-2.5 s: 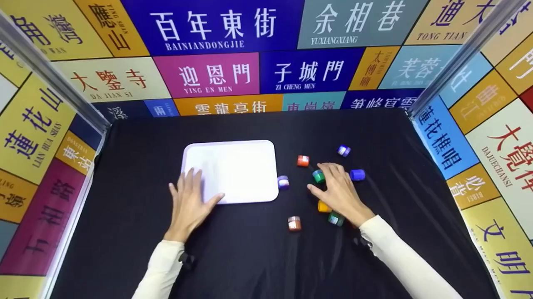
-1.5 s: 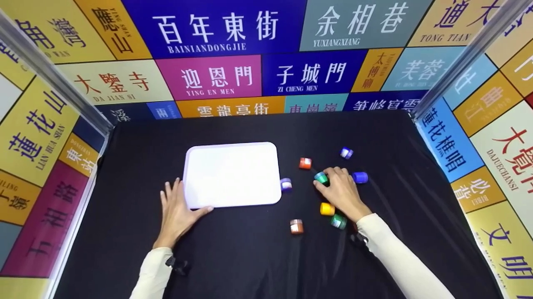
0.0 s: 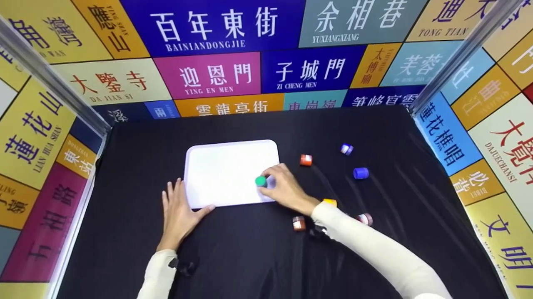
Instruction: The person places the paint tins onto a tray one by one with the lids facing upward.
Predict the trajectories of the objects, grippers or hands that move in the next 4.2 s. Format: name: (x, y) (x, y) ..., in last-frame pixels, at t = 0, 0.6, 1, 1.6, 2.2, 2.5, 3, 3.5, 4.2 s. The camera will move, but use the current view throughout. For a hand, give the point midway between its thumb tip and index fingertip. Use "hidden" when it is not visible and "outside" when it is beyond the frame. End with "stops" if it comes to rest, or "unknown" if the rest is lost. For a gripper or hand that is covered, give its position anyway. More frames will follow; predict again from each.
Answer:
green paint tin: (261, 181) (239, 189) stops
right hand: (265, 181) (244, 187) (243, 189) (261, 179) (287, 174) (293, 174) (293, 178) (293, 182) (287, 179)

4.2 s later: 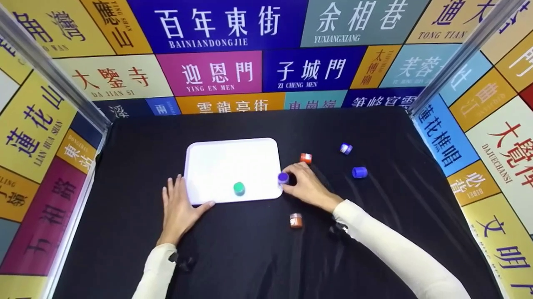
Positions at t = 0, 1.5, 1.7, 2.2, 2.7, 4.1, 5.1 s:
purple paint tin: (283, 178) (225, 186) stops
right hand: (287, 177) (230, 184) (231, 184) (235, 181) (263, 178) (303, 210) (295, 222)

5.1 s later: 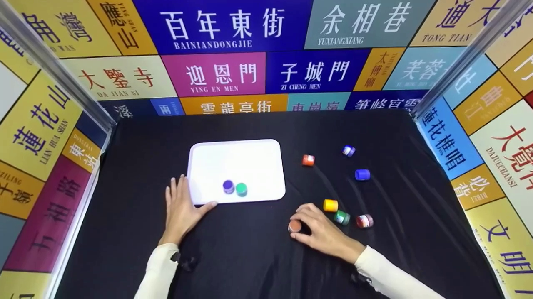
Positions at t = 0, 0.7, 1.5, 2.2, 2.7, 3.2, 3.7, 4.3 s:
brown paint tin: (295, 226) (277, 201) (261, 188) stops
right hand: (297, 224) (279, 198) (263, 186) (262, 184) (270, 180) (284, 173) (296, 166) (312, 158)

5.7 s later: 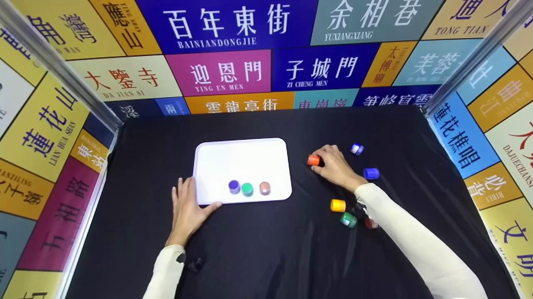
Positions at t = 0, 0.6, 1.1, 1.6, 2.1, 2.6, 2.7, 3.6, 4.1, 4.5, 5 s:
orange paint tin: (313, 160) (309, 159) (294, 158) (273, 162) (255, 168) (245, 170) stops
right hand: (317, 159) (312, 158) (295, 157) (275, 161) (258, 167) (247, 169) (247, 169) (273, 160) (297, 155) (319, 153) (346, 157)

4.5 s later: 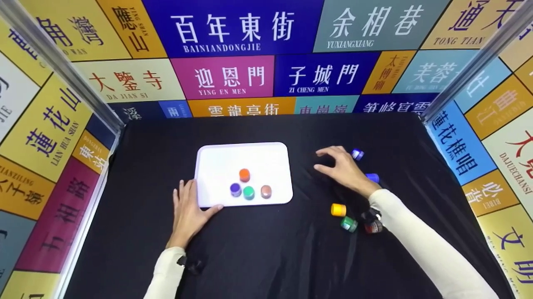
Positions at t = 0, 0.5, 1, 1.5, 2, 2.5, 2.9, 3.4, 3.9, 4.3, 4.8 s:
blue paint tin: (372, 178) (372, 178) (372, 178) (372, 179) (371, 178) (364, 178) (350, 176) (330, 175) (310, 174) (297, 173) (283, 172)
right hand: (321, 157) (346, 162) (367, 169) (370, 174) (372, 176) (367, 175) (353, 174) (332, 173) (313, 170) (301, 170) (286, 169)

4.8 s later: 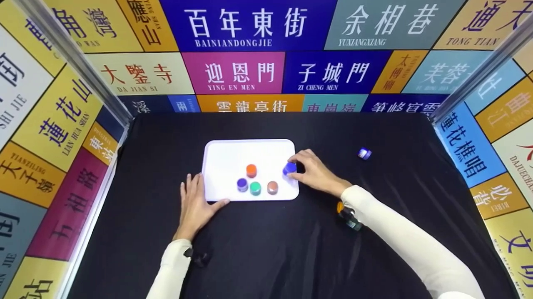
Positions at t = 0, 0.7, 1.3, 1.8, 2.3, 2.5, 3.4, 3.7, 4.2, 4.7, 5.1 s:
blue paint tin: (290, 169) (274, 171) (268, 172) stops
right hand: (293, 166) (277, 168) (270, 168) (274, 166) (292, 161) (299, 160) (335, 146) (350, 142) (363, 143) (368, 150) (367, 151)

